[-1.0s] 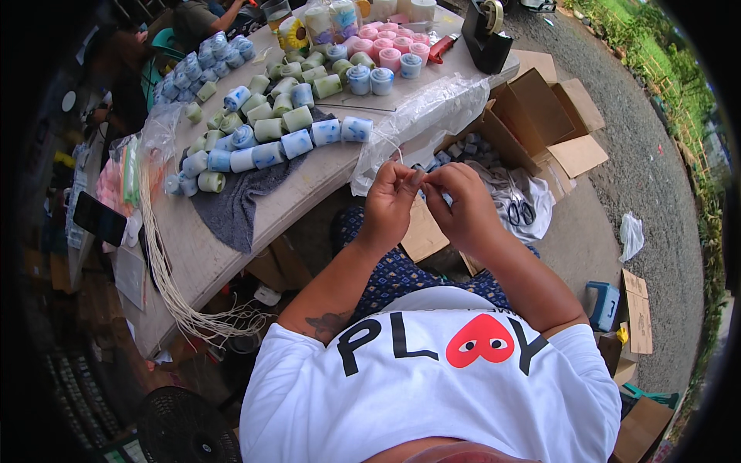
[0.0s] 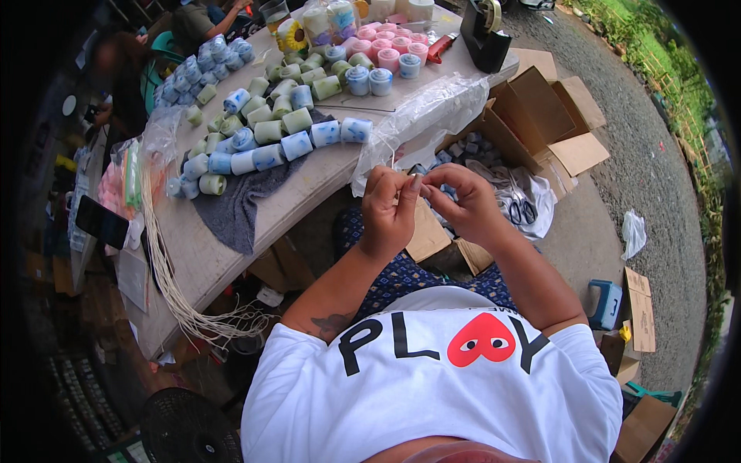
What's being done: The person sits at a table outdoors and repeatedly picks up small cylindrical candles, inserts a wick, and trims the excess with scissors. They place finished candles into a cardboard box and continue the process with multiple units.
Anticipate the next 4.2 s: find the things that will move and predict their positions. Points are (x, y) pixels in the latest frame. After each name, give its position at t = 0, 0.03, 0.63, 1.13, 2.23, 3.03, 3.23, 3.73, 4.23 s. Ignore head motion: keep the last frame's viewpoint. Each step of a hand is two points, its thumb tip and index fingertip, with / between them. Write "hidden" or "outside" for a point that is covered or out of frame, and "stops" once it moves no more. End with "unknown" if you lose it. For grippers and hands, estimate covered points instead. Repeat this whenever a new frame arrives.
blue and white marbled candle: (357, 131) (357, 131) (357, 131) (357, 131) (360, 125) (468, 146) (459, 155) (413, 150) (425, 152)
thin white wick: (396, 162) (396, 161) (396, 156) (394, 154) (395, 151) (392, 135) (389, 138) (367, 136) (374, 132)
dark-handled scissors: (520, 208) (520, 208) (520, 208) (520, 208) hidden hidden hidden (517, 200) (523, 177)
left hand: (419, 180)/(414, 185) (419, 180)/(415, 183) (413, 178)/(411, 178) (411, 179)/(411, 179) (347, 137)/(356, 109) (456, 163)/(452, 120) (453, 175)/(447, 126) (422, 168)/(408, 130) (441, 170)/(425, 136)
right hand: (424, 192)/(425, 185) (424, 192)/(426, 184) (434, 180)/(438, 175) (427, 194)/(422, 176) (468, 184)/(466, 172) (449, 176)/(463, 121) (446, 184)/(459, 134) (518, 202)/(525, 190) (517, 179)/(531, 157)

